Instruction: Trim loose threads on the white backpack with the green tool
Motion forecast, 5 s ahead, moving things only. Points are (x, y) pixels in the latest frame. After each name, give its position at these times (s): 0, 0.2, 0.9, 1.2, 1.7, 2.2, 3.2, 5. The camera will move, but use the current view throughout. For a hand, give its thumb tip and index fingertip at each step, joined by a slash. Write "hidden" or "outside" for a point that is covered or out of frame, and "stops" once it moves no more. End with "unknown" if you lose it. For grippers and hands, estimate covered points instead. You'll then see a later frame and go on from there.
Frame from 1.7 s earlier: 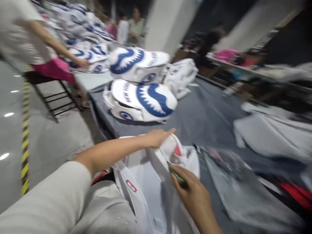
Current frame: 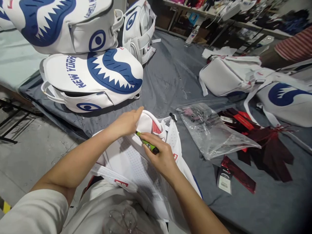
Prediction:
white backpack with blue shark mouth: (146, 166) (148, 165) (148, 163) (149, 164) (149, 163) (149, 163) (146, 165) (175, 152)
left hand: (134, 126)/(143, 108) (135, 125)/(142, 110) (136, 125)/(145, 108) (136, 125)/(145, 108) (135, 125)/(145, 107) (136, 125)/(144, 107) (134, 128)/(146, 105) (207, 103)/(201, 93)

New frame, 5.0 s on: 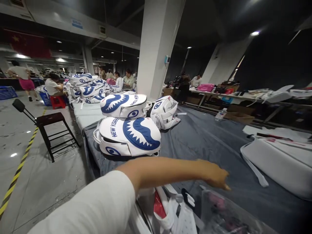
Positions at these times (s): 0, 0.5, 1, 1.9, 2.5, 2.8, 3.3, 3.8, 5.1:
white backpack with blue shark mouth: (163, 215) (163, 215) (163, 215) (163, 215) outside outside outside outside (121, 233)
clear plastic bag of cards: (229, 215) outside outside outside (223, 212) stops
left hand: (229, 190)/(222, 175) (234, 223)/(233, 225) (258, 199)/(255, 201) (237, 205)/(237, 191) (143, 194)/(155, 183) (139, 186)/(149, 175) (140, 184)/(149, 173) (139, 194)/(145, 189) outside

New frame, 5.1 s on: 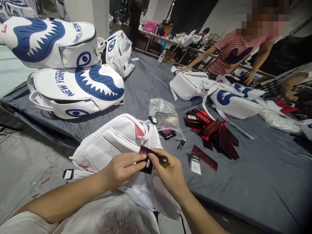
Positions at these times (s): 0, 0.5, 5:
white backpack with blue shark mouth: (122, 156) (127, 161) (305, 181)
green thread trimming tool: (163, 161) (148, 145) (203, 129)
small black and pink card: (147, 159) (136, 136) hidden
left hand: (138, 170)/(150, 165) (116, 142)/(117, 135) unknown
right hand: (150, 154)/(148, 154) (142, 140)/(132, 134) (198, 127)/(198, 123)

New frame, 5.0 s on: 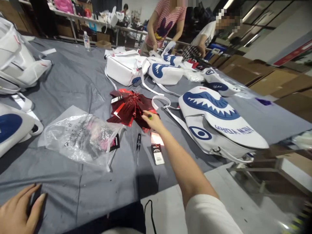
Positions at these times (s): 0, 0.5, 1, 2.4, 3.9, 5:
green thread trimming tool: (148, 116) (151, 141) hidden (114, 167) (113, 182) (102, 178)
white backpack with blue shark mouth: (15, 133) (15, 133) outside outside outside (54, 227)
right hand: (142, 116)/(142, 111) (149, 141)/(151, 139) (128, 162)/(118, 155) (105, 167)/(99, 154) (103, 190)/(108, 178) (103, 175)/(89, 176)

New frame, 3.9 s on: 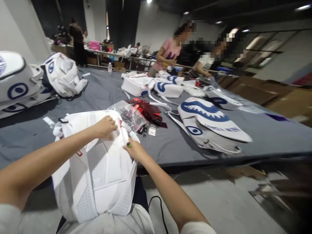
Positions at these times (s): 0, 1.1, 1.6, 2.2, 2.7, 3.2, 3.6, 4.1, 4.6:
green thread trimming tool: (129, 144) (123, 140) (120, 138) (131, 129) (127, 118) (130, 134) (128, 135) (126, 135) (125, 134)
white backpack with blue shark mouth: (95, 166) (95, 160) (89, 152) (91, 148) (95, 159) (95, 155) (92, 153) (91, 154) (94, 158)
left hand: (111, 137)/(113, 130) (113, 136)/(113, 137) (110, 136)/(112, 138) (98, 121)/(93, 111) (102, 124)/(101, 116) (110, 131)/(109, 134) (112, 140)/(111, 139) stops
right hand: (123, 147)/(126, 142) (123, 139)/(116, 138) (119, 141)/(115, 140) (113, 130)/(115, 132) (116, 113)/(121, 112) (121, 132)/(124, 134) (119, 133)/(119, 136) (116, 134)/(118, 137) (116, 133)/(118, 137)

